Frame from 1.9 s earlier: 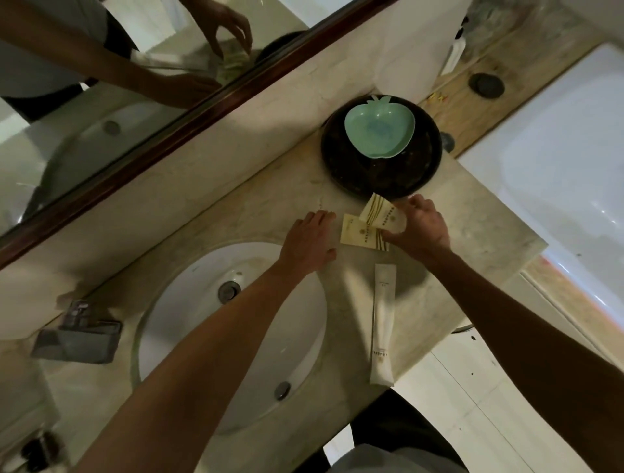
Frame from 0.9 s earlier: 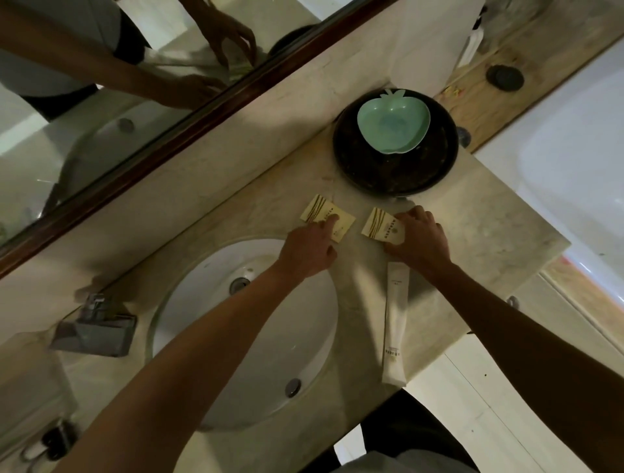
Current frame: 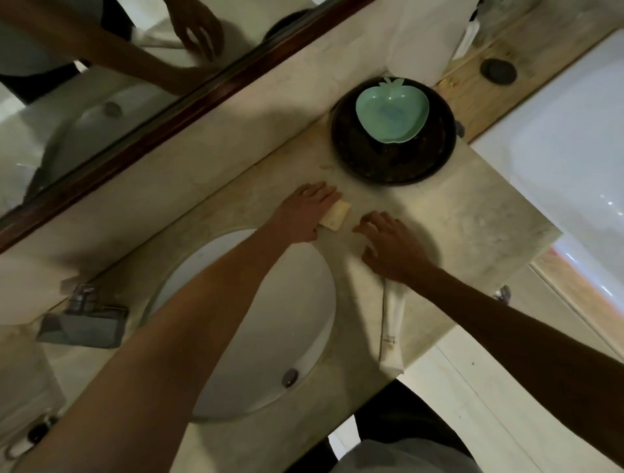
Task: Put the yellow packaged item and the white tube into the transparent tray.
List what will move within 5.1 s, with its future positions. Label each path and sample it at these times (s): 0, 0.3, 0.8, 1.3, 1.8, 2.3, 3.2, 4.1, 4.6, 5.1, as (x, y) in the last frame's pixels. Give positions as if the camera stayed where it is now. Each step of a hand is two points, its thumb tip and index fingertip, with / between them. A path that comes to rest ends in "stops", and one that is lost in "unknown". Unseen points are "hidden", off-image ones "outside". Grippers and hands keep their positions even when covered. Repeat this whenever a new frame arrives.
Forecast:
yellow striped packet: (331, 214) (330, 232) (328, 261) (158, 399) outside (74, 449) (60, 470) outside stops
yellow striped packet: (330, 215) (329, 236) hidden hidden hidden hidden hidden hidden hidden hidden
long white tube packet: (393, 317) (394, 312) (371, 317) (181, 466) outside outside outside outside outside outside
left hand: (313, 234)/(334, 193) (315, 248)/(335, 213) (310, 275)/(318, 257) (139, 454)/(116, 415) outside outside outside outside outside outside
right hand: (362, 254)/(355, 225) (417, 314)/(380, 287) (373, 331)/(367, 312) (200, 454)/(194, 428) outside outside outside outside/(135, 468) outside outside

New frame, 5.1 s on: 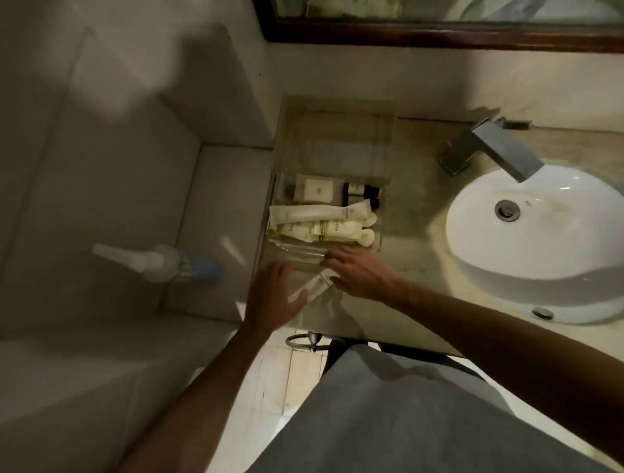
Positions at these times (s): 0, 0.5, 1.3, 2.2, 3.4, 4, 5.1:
long white tube packet: (320, 212) (320, 212) (320, 212) (320, 218) (327, 226) stops
long white tube packet: (300, 295) (318, 251) (322, 207) (321, 208) (330, 208) stops
transparent tray: (326, 216) (326, 216) (326, 216) (326, 216) (326, 216) (325, 218) (330, 182)
left hand: (307, 290)/(293, 267) (303, 256)/(303, 248) (298, 206)/(300, 198) (297, 217)/(296, 201) (328, 231)/(316, 190) (293, 257)/(271, 199) (292, 219)/(290, 187)
right hand: (334, 279)/(322, 259) (349, 258)/(349, 245) (352, 209)/(356, 205) (348, 228)/(352, 207) (341, 225)/(366, 189) (354, 259)/(383, 206) (360, 226)/(361, 198)

